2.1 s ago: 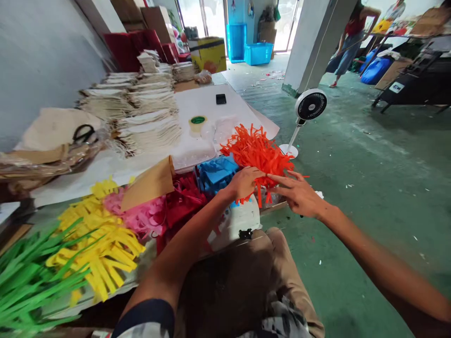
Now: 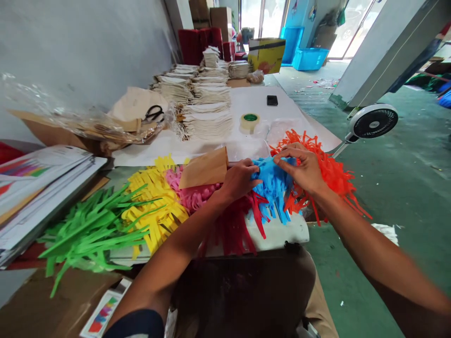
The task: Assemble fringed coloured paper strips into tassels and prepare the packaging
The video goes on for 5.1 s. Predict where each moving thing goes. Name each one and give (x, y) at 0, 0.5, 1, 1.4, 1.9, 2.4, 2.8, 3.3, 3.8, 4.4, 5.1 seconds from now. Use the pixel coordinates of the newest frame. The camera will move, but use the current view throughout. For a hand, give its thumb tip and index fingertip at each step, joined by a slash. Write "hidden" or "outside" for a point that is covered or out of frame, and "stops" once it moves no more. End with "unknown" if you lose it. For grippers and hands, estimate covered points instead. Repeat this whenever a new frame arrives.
blue fringed tissue paper sheet: (273, 177) (305, 148) outside outside outside (314, 254) (297, 246) (302, 248) (301, 248) (303, 242) (298, 239)
left hand: (261, 180)/(257, 178) (258, 173)/(256, 175) (426, 214)/outside outside outside/(389, 316) (286, 228)/(282, 206) (298, 270)/(311, 257) (300, 270)/(309, 252) (289, 258)/(300, 250) (287, 239)/(282, 241) (282, 231)/(271, 231)
right hand: (276, 159)/(275, 160) (325, 123)/(329, 124) outside outside outside/(407, 330) (330, 241)/(324, 230) (313, 245)/(303, 225) (331, 242)/(320, 230) (327, 267)/(309, 247) (320, 244)/(320, 245) (314, 239)/(325, 250)

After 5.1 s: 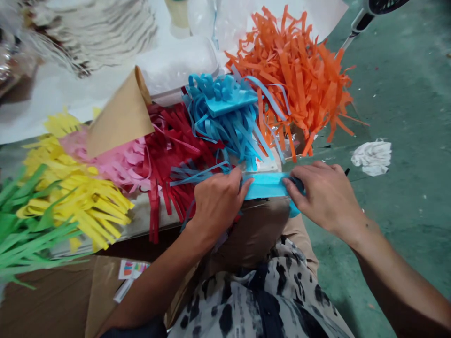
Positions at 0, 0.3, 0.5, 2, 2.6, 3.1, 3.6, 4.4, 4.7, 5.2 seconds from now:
left hand: (247, 181)/(235, 183) (251, 182)/(246, 171) (267, 210)/(278, 197) (246, 187)/(247, 185) (245, 181)/(246, 172) (246, 181)/(248, 180) (255, 189)/(270, 194) (259, 215)/(275, 200) (230, 211)/(228, 208) (258, 205)/(267, 195)
right hand: (285, 181)/(297, 190) (285, 181)/(296, 189) (286, 181)/(295, 188) (287, 183)/(295, 187) (286, 182)/(293, 185) (285, 182)/(293, 187) (310, 204)/(287, 187) (298, 209)/(281, 189) (295, 206)/(283, 195) (288, 199)/(275, 195)

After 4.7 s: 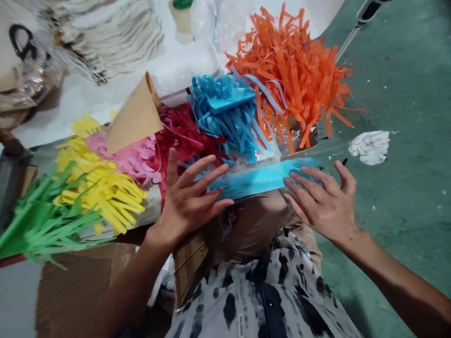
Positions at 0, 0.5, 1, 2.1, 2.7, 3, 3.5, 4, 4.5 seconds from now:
blue fringed tissue paper sheet: (259, 178) (268, 182) (263, 177) (269, 174) (270, 182) (269, 178) (268, 179) (258, 179) (272, 183)
left hand: (230, 199)/(229, 196) (258, 195)/(265, 184) (245, 181)/(242, 182) (254, 191)/(269, 187) (263, 193)/(266, 186) (253, 182)/(250, 182) (250, 178)/(244, 180) (220, 178)/(231, 182) (264, 193)/(266, 189)
right hand: (292, 195)/(280, 185) (285, 188)/(273, 184) (284, 176)/(288, 177) (285, 195)/(269, 182) (289, 188)/(280, 186) (288, 181)/(291, 181) (286, 179)/(291, 175) (295, 190)/(284, 183) (289, 189)/(281, 188)

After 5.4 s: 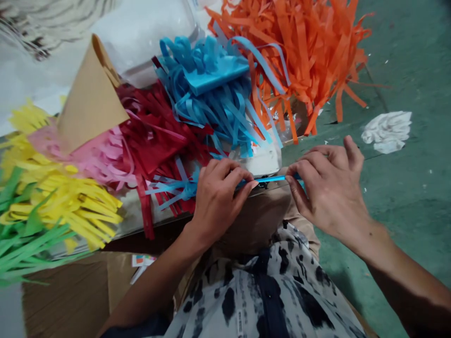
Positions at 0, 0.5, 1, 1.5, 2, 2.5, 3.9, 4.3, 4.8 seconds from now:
blue fringed tissue paper sheet: (271, 178) (270, 179) (271, 179) (260, 191) (278, 239) (297, 228) (242, 209) (241, 236) (207, 204)
left hand: (253, 181)/(248, 181) (250, 179)/(246, 183) (242, 193)/(262, 184) (250, 203)/(261, 195) (296, 240)/(289, 245) (321, 267)/(290, 236) (217, 147)/(194, 157) (263, 200)/(243, 199) (215, 182)/(213, 184)
right hand: (289, 178)/(290, 176) (289, 178)/(292, 175) (298, 189)/(287, 181) (279, 197)/(261, 195) (321, 227)/(291, 237) (323, 213)/(317, 217) (240, 205)/(220, 173) (271, 199)/(259, 176) (168, 51)/(190, 84)

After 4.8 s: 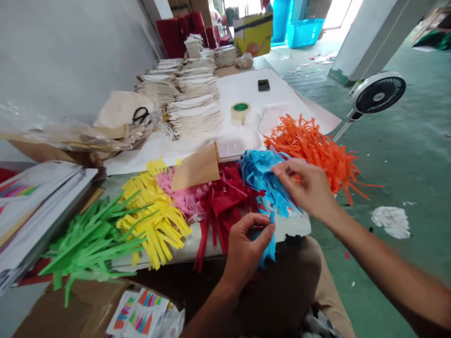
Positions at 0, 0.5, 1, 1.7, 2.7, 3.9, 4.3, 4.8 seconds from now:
blue fringed tissue paper sheet: (268, 240) (253, 240) (244, 254) (279, 255) (292, 264) (322, 265) (338, 196) (333, 169)
left hand: (276, 226)/(272, 228) (269, 237)/(269, 229) (257, 230)/(255, 229) (297, 247)/(296, 248) (313, 260)/(310, 255) (316, 265)/(313, 288) (308, 258)/(309, 262) (298, 256)/(300, 266)
right hand: (273, 169)/(272, 176) (245, 150)/(243, 146) (254, 173)/(253, 174) (302, 243)/(299, 241) (313, 247)/(312, 250) (337, 256)/(328, 243) (393, 174)/(377, 169) (325, 207)/(312, 198)

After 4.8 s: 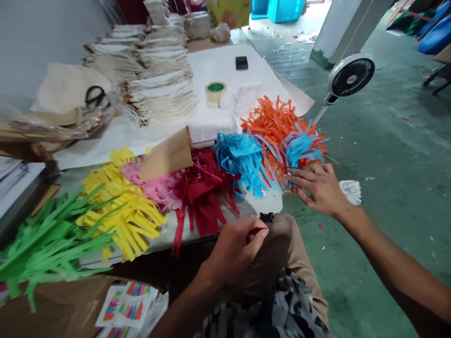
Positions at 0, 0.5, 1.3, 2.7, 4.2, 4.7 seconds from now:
blue fringed tissue paper sheet: hidden hidden (241, 160) (246, 163) (251, 128) (254, 125)
left hand: (266, 231)/(268, 240) (240, 196)/(241, 200) (228, 155)/(234, 153) (236, 152)/(235, 154) (231, 137)/(232, 139) (233, 143)/(234, 145)
right hand: (295, 187)/(283, 179) (313, 327)/(303, 319) (238, 152)/(238, 152) (243, 152)/(239, 149) (249, 87)/(252, 90) (252, 60)/(259, 62)

